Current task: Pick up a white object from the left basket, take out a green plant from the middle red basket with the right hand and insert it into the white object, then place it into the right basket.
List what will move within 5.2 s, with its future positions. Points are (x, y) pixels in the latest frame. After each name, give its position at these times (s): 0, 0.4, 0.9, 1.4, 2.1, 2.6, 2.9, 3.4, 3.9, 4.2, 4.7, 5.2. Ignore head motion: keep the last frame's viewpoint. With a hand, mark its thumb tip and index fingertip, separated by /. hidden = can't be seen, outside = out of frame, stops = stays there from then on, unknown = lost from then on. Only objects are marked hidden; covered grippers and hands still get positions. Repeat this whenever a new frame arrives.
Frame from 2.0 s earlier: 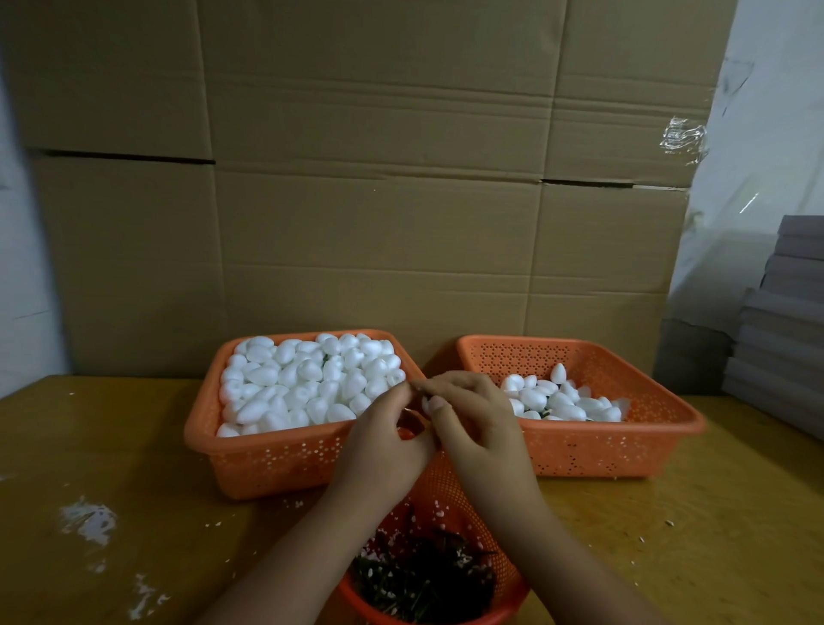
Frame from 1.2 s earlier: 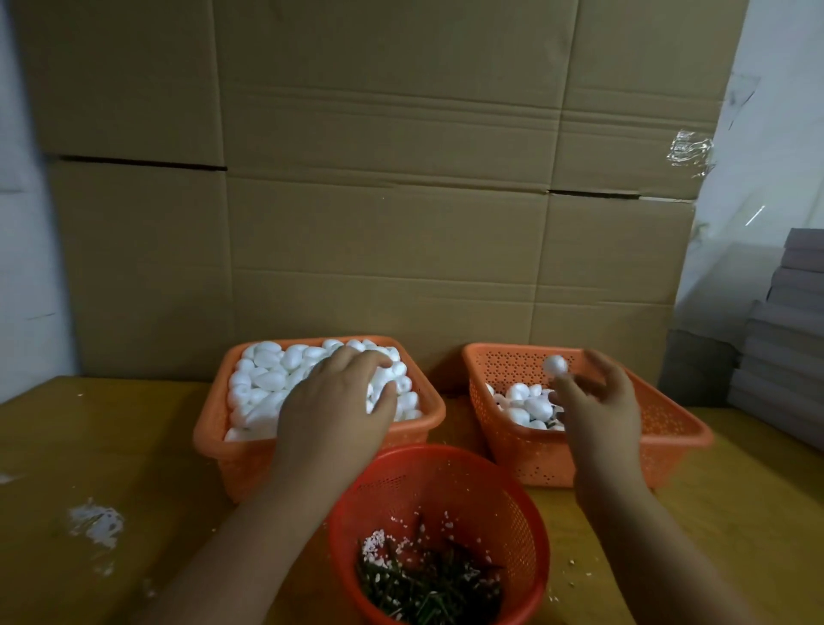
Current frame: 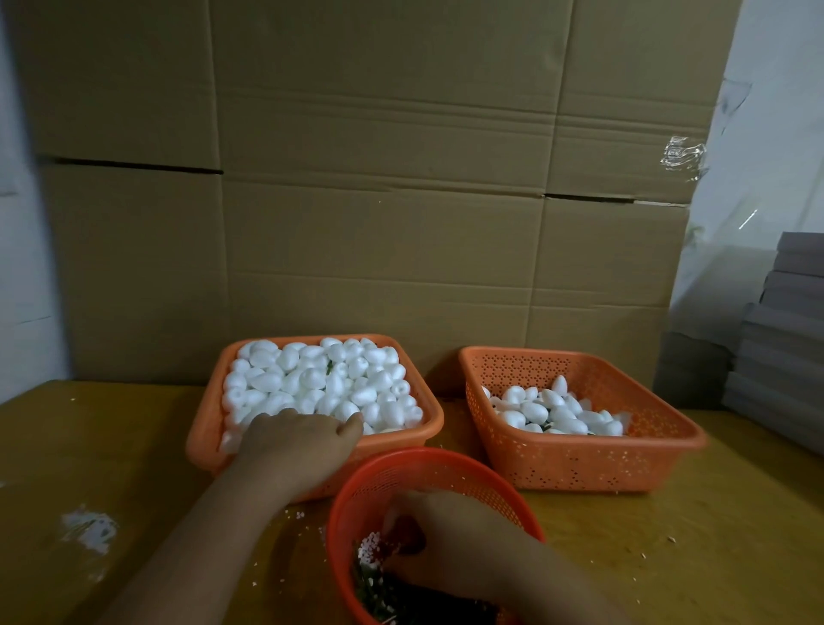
white foam bud: hidden hidden hidden (357, 381) (429, 429) (414, 420) (413, 423) (429, 414) (433, 405) (432, 406) (429, 412) (417, 407)
left hand: (347, 441)/(358, 412) (337, 446)/(352, 414) (360, 409)/(344, 439) (374, 388)/(371, 372) (447, 428)/(460, 417) (453, 412)/(439, 413) (448, 420)/(423, 415) (451, 428)/(435, 405) (437, 429)/(439, 381) (430, 413)/(454, 392) (436, 402)/(436, 412) (418, 418)/(442, 394)
right hand: (384, 553)/(377, 524) (382, 554)/(377, 525) (381, 552)/(376, 524) (380, 551)/(377, 523) (380, 541)/(371, 514) (380, 548)/(373, 522) (381, 549)/(374, 523) (379, 547)/(371, 515) (382, 548)/(371, 512) (382, 545)/(371, 513) (395, 536)/(393, 528) (395, 531)/(383, 530)

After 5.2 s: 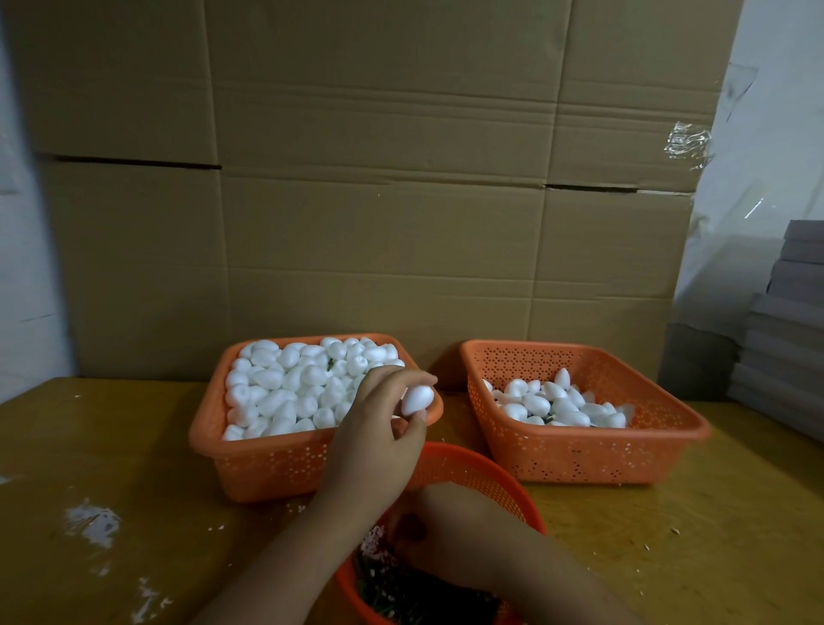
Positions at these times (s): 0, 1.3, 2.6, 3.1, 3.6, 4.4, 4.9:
white foam bud: (417, 399) (412, 402) (409, 405) (421, 413) (419, 408) (431, 396) (435, 406)
green plant stem: hidden (453, 409) (431, 401) (434, 412) (433, 411) (452, 399) (453, 408)
left hand: (418, 411)/(441, 387) (418, 408)/(439, 401) (405, 378)/(415, 394) (424, 385)/(424, 405) (419, 381)/(421, 403) (407, 375)/(426, 395) (422, 396)/(433, 398)
right hand: (396, 523)/(384, 522) (452, 402)/(448, 399) (443, 404)/(431, 398) (435, 410)/(436, 399) (435, 406)/(429, 407) (456, 392)/(452, 425) (458, 388)/(451, 431)

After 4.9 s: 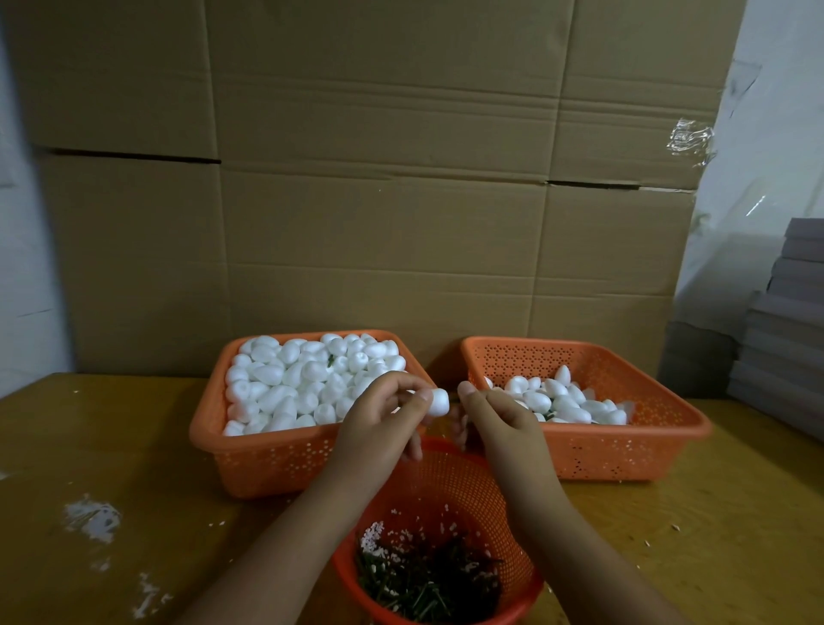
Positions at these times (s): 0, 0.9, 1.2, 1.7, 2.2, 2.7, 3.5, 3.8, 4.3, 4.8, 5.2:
white foam bud: (436, 402) (440, 404) (439, 401) (458, 402) (547, 379) (567, 366) (537, 402) stops
green plant stem: (455, 405) (460, 405) (456, 400) (479, 399) (568, 379) hidden hidden hidden hidden hidden hidden
white foam bud: hidden hidden hidden hidden hidden hidden hidden (350, 378) (442, 420) (441, 416) (439, 409)
left hand: (424, 393)/(435, 394) (445, 408)/(443, 393) (432, 394)/(439, 392) (415, 381)/(429, 385) (347, 357)/(351, 366) (345, 385)/(348, 395) (349, 393)/(335, 428) (355, 387)/(373, 375) (463, 427)/(463, 417) (462, 422)/(452, 408) (454, 424)/(457, 408)
right hand: (460, 385)/(453, 428) (464, 387)/(463, 423) (461, 396)/(448, 400) (481, 378)/(481, 418) (578, 358)/(563, 392) (552, 375)/(581, 340) (391, 512)/(363, 507) (385, 522)/(362, 514) (404, 573)/(407, 565) (367, 523)/(342, 481) (364, 529)/(341, 486)

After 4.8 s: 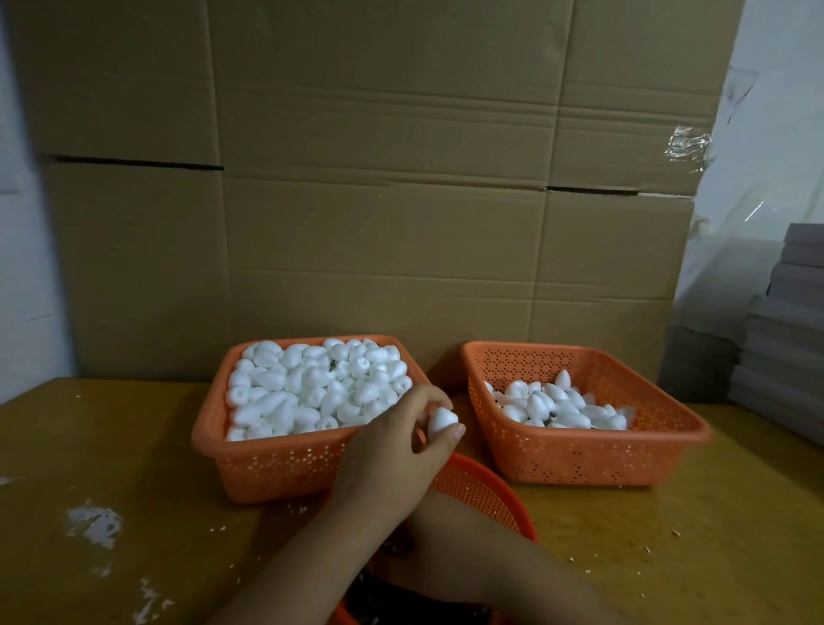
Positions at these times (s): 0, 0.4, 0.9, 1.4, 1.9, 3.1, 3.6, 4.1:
white foam bud: (442, 421) (439, 414) (428, 406) (436, 412) (434, 421) (434, 407) (428, 404) (424, 403)
left hand: (462, 427)/(452, 413) (455, 429)/(457, 413) (433, 418)/(444, 369) (450, 423)/(460, 383) (454, 419)/(459, 420) (454, 407)/(447, 402) (443, 406)/(434, 391) (440, 411)/(437, 381)
right hand: (368, 528)/(343, 486) (364, 534)/(342, 491) (367, 535)/(346, 497) (364, 536)/(342, 490) (367, 531)/(344, 486) (368, 536)/(351, 503) stops

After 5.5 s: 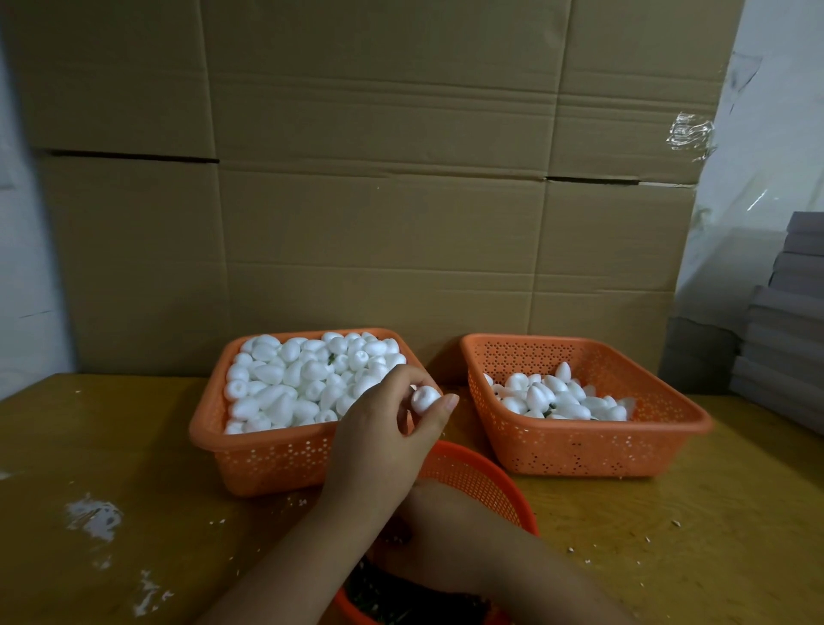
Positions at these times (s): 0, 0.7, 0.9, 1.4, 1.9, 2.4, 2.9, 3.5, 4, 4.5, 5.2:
white foam bud: (425, 399) (429, 395) (430, 395) (430, 392) (429, 380) (428, 385) (424, 389) (443, 410) (444, 415) (448, 406) (430, 388)
left hand: (458, 400)/(437, 387) (446, 408)/(447, 381) (447, 408)/(449, 379) (422, 399)/(451, 383) (417, 383)/(446, 372) (414, 378)/(443, 384) (451, 384)/(431, 396) (476, 427)/(445, 403) (458, 429)/(458, 407) (466, 422)/(457, 401) (432, 384)/(430, 388)
right hand: (364, 528)/(349, 497) (362, 528)/(348, 497) (365, 528)/(351, 495) (362, 528)/(348, 499) (365, 528)/(351, 499) (364, 528)/(349, 503) (365, 526)/(350, 503) (370, 520)/(353, 487) (368, 520)/(349, 483) (369, 523)/(354, 491) (372, 539)/(361, 518)

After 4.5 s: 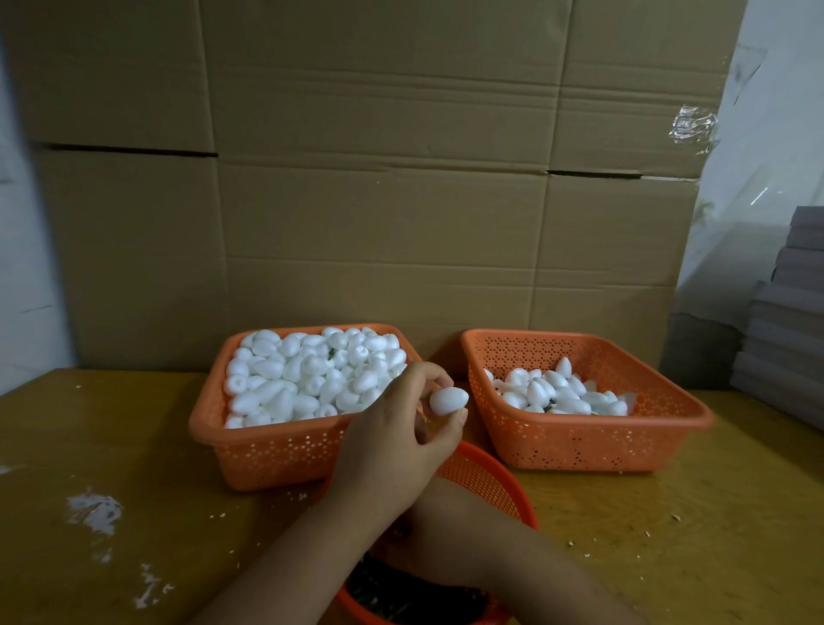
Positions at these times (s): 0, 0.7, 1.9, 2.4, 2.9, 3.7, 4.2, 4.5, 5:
white foam bud: (448, 401) (430, 382) (404, 365) (417, 372) (423, 381) (425, 379) (430, 385) stops
green plant stem: hidden hidden hidden (438, 377) (438, 384) (444, 386) (451, 391) (447, 389) (444, 386)
left hand: (466, 417)/(457, 396) (432, 379)/(430, 382) (391, 353)/(405, 356) (406, 358)/(422, 369) (413, 368)/(424, 377) (407, 367)/(426, 364) (426, 384)/(435, 366) (424, 379)/(433, 373) (422, 379)/(433, 374)
right hand: (369, 517)/(354, 485) (372, 533)/(361, 512) (446, 379)/(437, 387) (451, 380)/(446, 378) (449, 388)/(443, 391) (451, 386)/(442, 398) (461, 376)/(453, 421) (457, 384)/(443, 397) (451, 384)/(442, 395)

